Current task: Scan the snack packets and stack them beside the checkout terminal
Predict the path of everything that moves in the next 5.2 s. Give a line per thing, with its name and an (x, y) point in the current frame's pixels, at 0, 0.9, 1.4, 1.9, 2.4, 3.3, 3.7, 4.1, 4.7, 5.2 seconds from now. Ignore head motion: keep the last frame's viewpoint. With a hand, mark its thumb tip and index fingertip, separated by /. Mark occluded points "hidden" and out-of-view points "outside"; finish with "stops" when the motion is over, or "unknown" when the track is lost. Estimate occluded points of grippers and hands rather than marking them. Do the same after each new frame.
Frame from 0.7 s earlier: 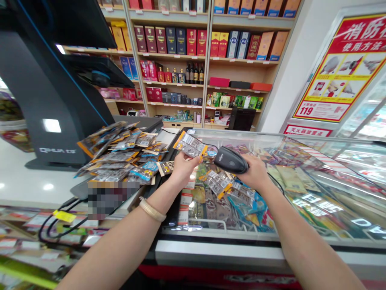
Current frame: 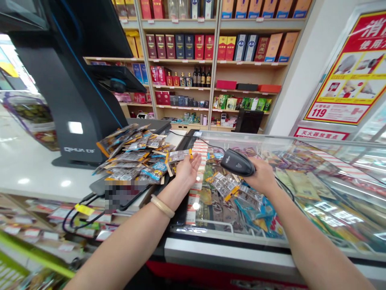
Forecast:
black handheld barcode scanner: (238, 164) (238, 162) (238, 163) (238, 164) (243, 158) (247, 154) (242, 159) (234, 164) (241, 160) (245, 155)
orange-edged snack packet: (179, 156) (172, 164) (172, 164) (172, 164) hidden hidden hidden hidden hidden hidden
orange-edged snack packet: (224, 186) (225, 185) (211, 166) (211, 161) (185, 161) (174, 162) (174, 162) (174, 162) hidden hidden
small beige snack packet: hidden hidden hidden hidden hidden (213, 166) (201, 155) (206, 159) (164, 144) hidden
left hand: (192, 155)/(193, 154) (220, 197)/(225, 174) (202, 173)/(208, 159) (205, 168)/(203, 158) (189, 160)/(189, 154) (207, 159)/(212, 153) (202, 159)/(205, 151) (206, 164)/(212, 156) (178, 152)/(172, 143) (206, 165)/(211, 158)
right hand: (240, 171)/(239, 165) (240, 171)/(238, 162) (241, 171)/(239, 164) (242, 172)/(238, 164) (247, 168)/(244, 159) (249, 164)/(249, 158) (245, 168)/(243, 161) (238, 172)/(236, 164) (244, 169)/(243, 163) (246, 165)/(246, 157)

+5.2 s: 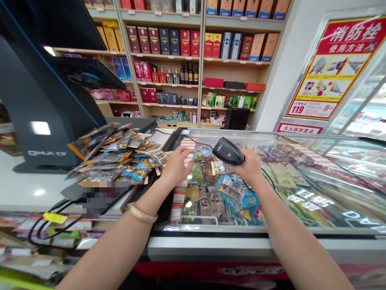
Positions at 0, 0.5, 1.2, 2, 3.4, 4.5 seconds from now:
black handheld barcode scanner: (229, 151) (228, 153) (235, 147) (226, 153) (241, 150) (237, 156)
blue-edged snack packet: (231, 188) (233, 188) (195, 148) (187, 150) (160, 153) (160, 153)
left hand: (191, 163)/(196, 156) (217, 204)/(228, 197) (191, 152)/(190, 148) (184, 150)/(187, 149) (203, 161)/(205, 151) (211, 158)/(209, 159)
right hand: (229, 160)/(230, 153) (229, 161)/(229, 153) (235, 157)/(237, 154) (228, 161)/(229, 153) (244, 157)/(243, 150) (243, 164)/(240, 157)

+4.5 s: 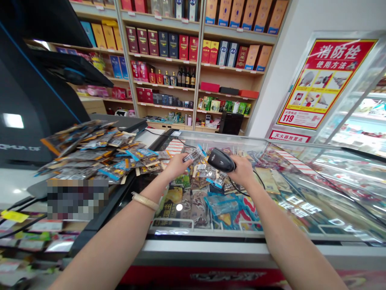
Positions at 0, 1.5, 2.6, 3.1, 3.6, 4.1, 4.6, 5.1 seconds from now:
black handheld barcode scanner: (221, 160) (224, 159) (225, 160) (228, 158) (228, 156) (232, 153) (223, 160) (225, 160)
blue-edged snack packet: (195, 154) (141, 154) hidden hidden hidden hidden hidden hidden
beige-edged snack packet: (205, 172) (206, 170) (140, 144) (130, 156) (130, 156) (130, 156) (130, 156) hidden
blue-edged snack packet: (217, 181) (217, 181) (217, 181) (217, 181) (216, 180) (201, 155) (194, 148) (148, 158)
left hand: (194, 161)/(193, 162) (201, 179)/(201, 164) (154, 144)/(140, 140) (194, 161)/(196, 154) (215, 188)/(218, 182) (202, 165)/(205, 160) (198, 160)/(198, 152) unknown
right hand: (226, 168)/(224, 161) (226, 166)/(226, 160) (229, 167)/(228, 161) (231, 166)/(230, 159) (232, 164)/(230, 157) (233, 162)/(233, 156) (228, 168)/(225, 161) (228, 168)/(227, 161)

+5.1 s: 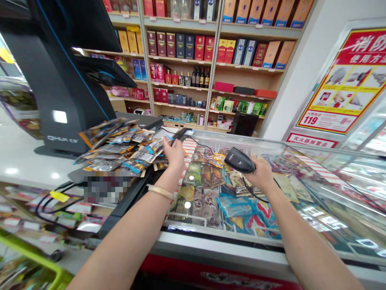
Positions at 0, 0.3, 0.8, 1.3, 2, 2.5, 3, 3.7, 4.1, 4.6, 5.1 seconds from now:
black handheld barcode scanner: (239, 161) (243, 158) (246, 157) (244, 157) (243, 159) (244, 160) (253, 154) (252, 153) (250, 153) (229, 165) (233, 166)
blue-edged snack packet: (166, 154) (142, 158) stops
yellow-edged snack packet: (218, 160) (218, 160) (221, 160) (217, 158) (218, 152) (165, 136) stops
pale clear snack packet: hidden hidden hidden hidden hidden hidden (232, 158) (234, 160) (217, 158) (210, 155) (188, 140)
right hand: (243, 169)/(241, 162) (246, 167)/(245, 160) (248, 165)/(248, 157) (247, 166)/(247, 158) (246, 167)/(245, 161) (247, 167)/(246, 159) (253, 163)/(255, 158) (254, 162)/(255, 158) (251, 162)/(253, 156) (234, 173)/(231, 167) (236, 172)/(234, 167)

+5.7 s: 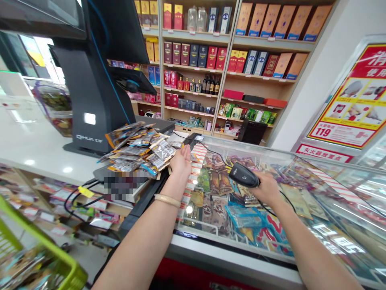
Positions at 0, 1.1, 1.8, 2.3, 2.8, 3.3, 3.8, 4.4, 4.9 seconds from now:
black handheld barcode scanner: (244, 176) (227, 177) (221, 179) (221, 179) (233, 173) (229, 175) (238, 169) stops
beige-edged snack packet: hidden (150, 175) (146, 198) (151, 182) (203, 150) (203, 153) (208, 163) (215, 174) (215, 174)
left hand: (181, 150)/(182, 147) (215, 160)/(218, 163) (147, 208)/(150, 199) (157, 192)/(156, 174) (205, 161)/(205, 145) (204, 167)/(205, 148) (207, 176)/(209, 156) (188, 156)/(190, 150) (180, 158)/(179, 155)
right hand: (249, 184)/(246, 178) (231, 184)/(229, 176) (226, 189)/(226, 182) (224, 187)/(225, 180) (233, 181)/(235, 174) (227, 183)/(230, 176) (238, 178)/(239, 169) stops

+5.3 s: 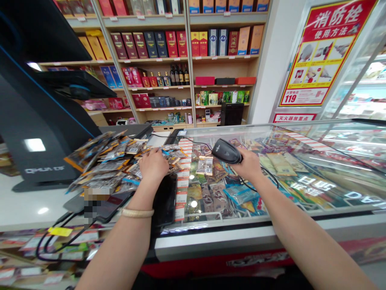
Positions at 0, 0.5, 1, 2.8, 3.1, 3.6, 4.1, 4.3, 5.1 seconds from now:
black handheld barcode scanner: (227, 152) (226, 152) (225, 153) (227, 153) (226, 153) (217, 165) (219, 162) (225, 156) (223, 157)
bright blue snack packet: (164, 152) (176, 138) (185, 143) (213, 173) stops
tan-edged snack packet: (142, 169) (142, 169) (142, 169) hidden (159, 166) (187, 154) (192, 162) (205, 170) (211, 171)
left hand: (163, 159)/(164, 153) (173, 148)/(170, 140) (174, 144)/(180, 145) unknown
right hand: (229, 161)/(228, 151) (228, 161)/(227, 150) (227, 162)/(227, 154) (228, 161)/(227, 151) (228, 162)/(227, 153) (222, 171)/(219, 165) (222, 169)/(219, 161) (228, 164)/(225, 157) (227, 165)/(224, 158)

